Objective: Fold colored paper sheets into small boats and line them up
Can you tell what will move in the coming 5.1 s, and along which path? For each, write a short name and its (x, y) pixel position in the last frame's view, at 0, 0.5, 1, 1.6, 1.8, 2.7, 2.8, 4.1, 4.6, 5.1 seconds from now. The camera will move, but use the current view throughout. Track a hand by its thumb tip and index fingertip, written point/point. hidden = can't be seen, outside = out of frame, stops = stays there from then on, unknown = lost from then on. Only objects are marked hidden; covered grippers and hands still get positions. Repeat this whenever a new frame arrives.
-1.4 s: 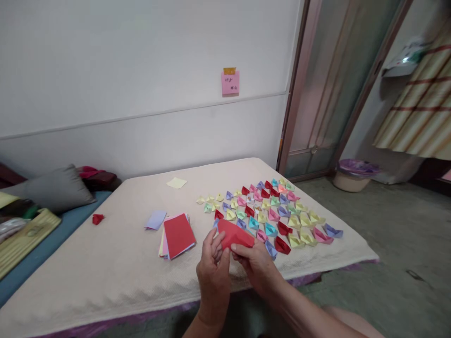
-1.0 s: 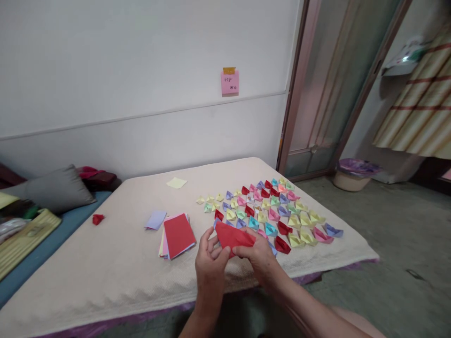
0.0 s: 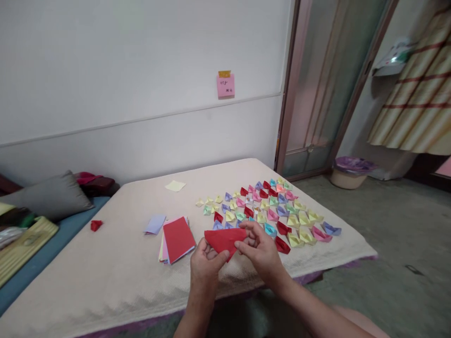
left hand: (231, 249)/(220, 236) (229, 251)/(220, 236) (232, 251)/(222, 238) (220, 245)/(211, 232) (222, 249)/(215, 236) (217, 246)/(215, 238) (217, 246)/(215, 239) (215, 248)/(218, 250) (221, 248)/(219, 245) (224, 250)/(224, 243)
right hand: (235, 241)/(240, 228) (237, 242)/(236, 234) (234, 242)/(239, 236) (237, 245)/(238, 240) (238, 245)/(238, 241) (242, 240)/(238, 231) (242, 239)/(238, 230) (245, 238)/(241, 242) (240, 241)/(240, 246) (236, 244)/(243, 229)

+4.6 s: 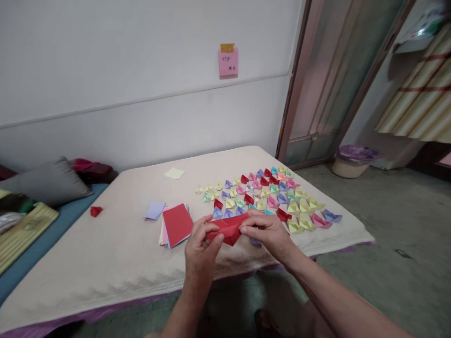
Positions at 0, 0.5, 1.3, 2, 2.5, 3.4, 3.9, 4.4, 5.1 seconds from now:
red folded origami paper: (228, 228) (232, 229) (230, 232) (228, 229) (227, 232) (229, 235) (231, 240) (230, 251) (230, 240)
right hand: (241, 227)/(241, 232) (237, 230)/(245, 215) (235, 229)/(231, 222) (238, 230)/(235, 221) (241, 224)/(237, 226) (237, 230)/(234, 236) (235, 235)/(234, 241) (230, 244)/(233, 248) (231, 235)/(233, 242)

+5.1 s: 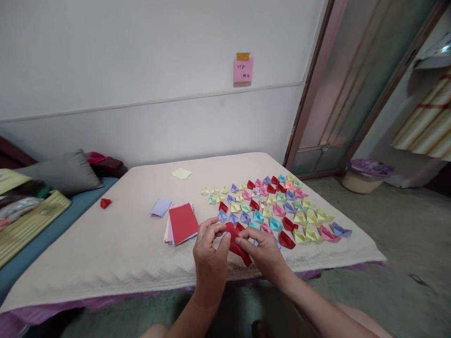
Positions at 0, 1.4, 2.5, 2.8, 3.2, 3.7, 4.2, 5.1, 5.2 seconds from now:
red folded origami paper: (237, 242) (238, 246) (240, 248) (236, 251) (242, 249) stops
left hand: (225, 233)/(227, 230) (230, 229)/(231, 234) (236, 233)/(221, 219) (228, 230)/(219, 218) (223, 227)/(224, 225) (232, 238)/(233, 237) (224, 227)/(228, 227) (234, 237)/(229, 232) (233, 237)/(230, 234)
right hand: (238, 238)/(239, 245) (235, 237)/(235, 246) (238, 238)/(239, 245) (235, 245)/(238, 251) (242, 242)/(245, 247) stops

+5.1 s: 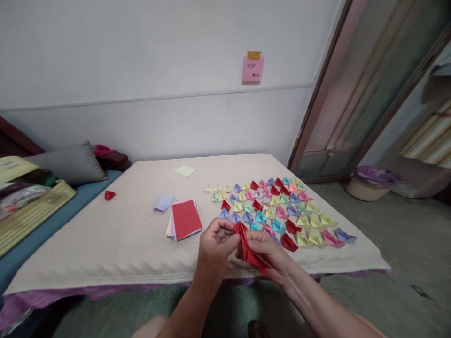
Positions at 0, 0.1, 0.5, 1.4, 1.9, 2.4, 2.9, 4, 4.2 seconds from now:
red folded origami paper: (247, 250) (247, 250) (247, 251) (244, 255) (244, 256) (240, 251) (232, 240) (248, 234) (249, 231)
left hand: (239, 235)/(234, 229) (238, 235)/(235, 232) (236, 233)/(239, 233) (234, 226)/(233, 243) (236, 230)/(231, 239) (236, 231)/(229, 243) (229, 223)/(225, 232) (248, 248)/(250, 248) (240, 234)/(243, 239)
right hand: (248, 242)/(247, 246) (247, 243)/(247, 247) (247, 244)/(247, 248) (241, 246)/(246, 249) (240, 246)/(245, 251) (240, 244)/(243, 248) (250, 243)/(242, 241) (260, 221)/(256, 220) (259, 220)/(254, 217)

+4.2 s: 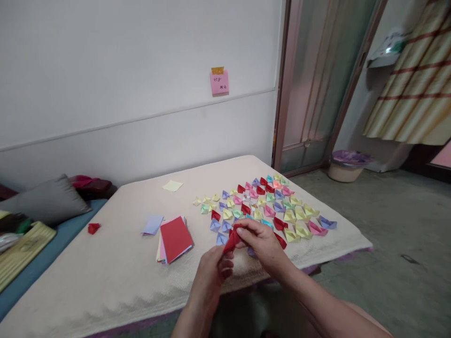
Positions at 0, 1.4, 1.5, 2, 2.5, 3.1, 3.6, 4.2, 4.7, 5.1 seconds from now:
red folded origami paper: (232, 241) (223, 252) (223, 252) (225, 254) (224, 257) (223, 257) (228, 258) (227, 261) stops
left hand: (225, 246)/(229, 249) (218, 246)/(216, 242) (218, 245)/(218, 243) (220, 243)/(220, 241) (218, 242)/(223, 246) (216, 241)/(211, 240) (214, 241)/(212, 239) (216, 247)/(219, 247) (209, 238)/(214, 249) (215, 243)/(215, 251)
right hand: (237, 229)/(233, 226) (224, 252)/(223, 249) (224, 251)/(223, 249) (226, 249)/(220, 242) (225, 251)/(220, 249) (225, 252)/(221, 241) (227, 252)/(222, 238) (224, 253)/(220, 238) stops

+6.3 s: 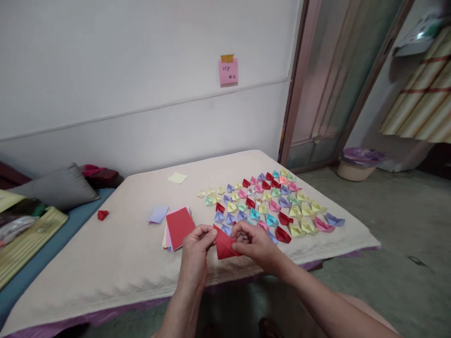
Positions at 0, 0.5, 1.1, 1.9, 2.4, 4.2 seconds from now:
red folded origami paper: (225, 244) (225, 243) (223, 241) (225, 243) (225, 245) (232, 231)
right hand: (233, 246)/(235, 240) (231, 248)/(234, 241) (234, 248)/(232, 237) (231, 250)/(229, 243) (231, 243)/(231, 245) (241, 221)/(235, 219)

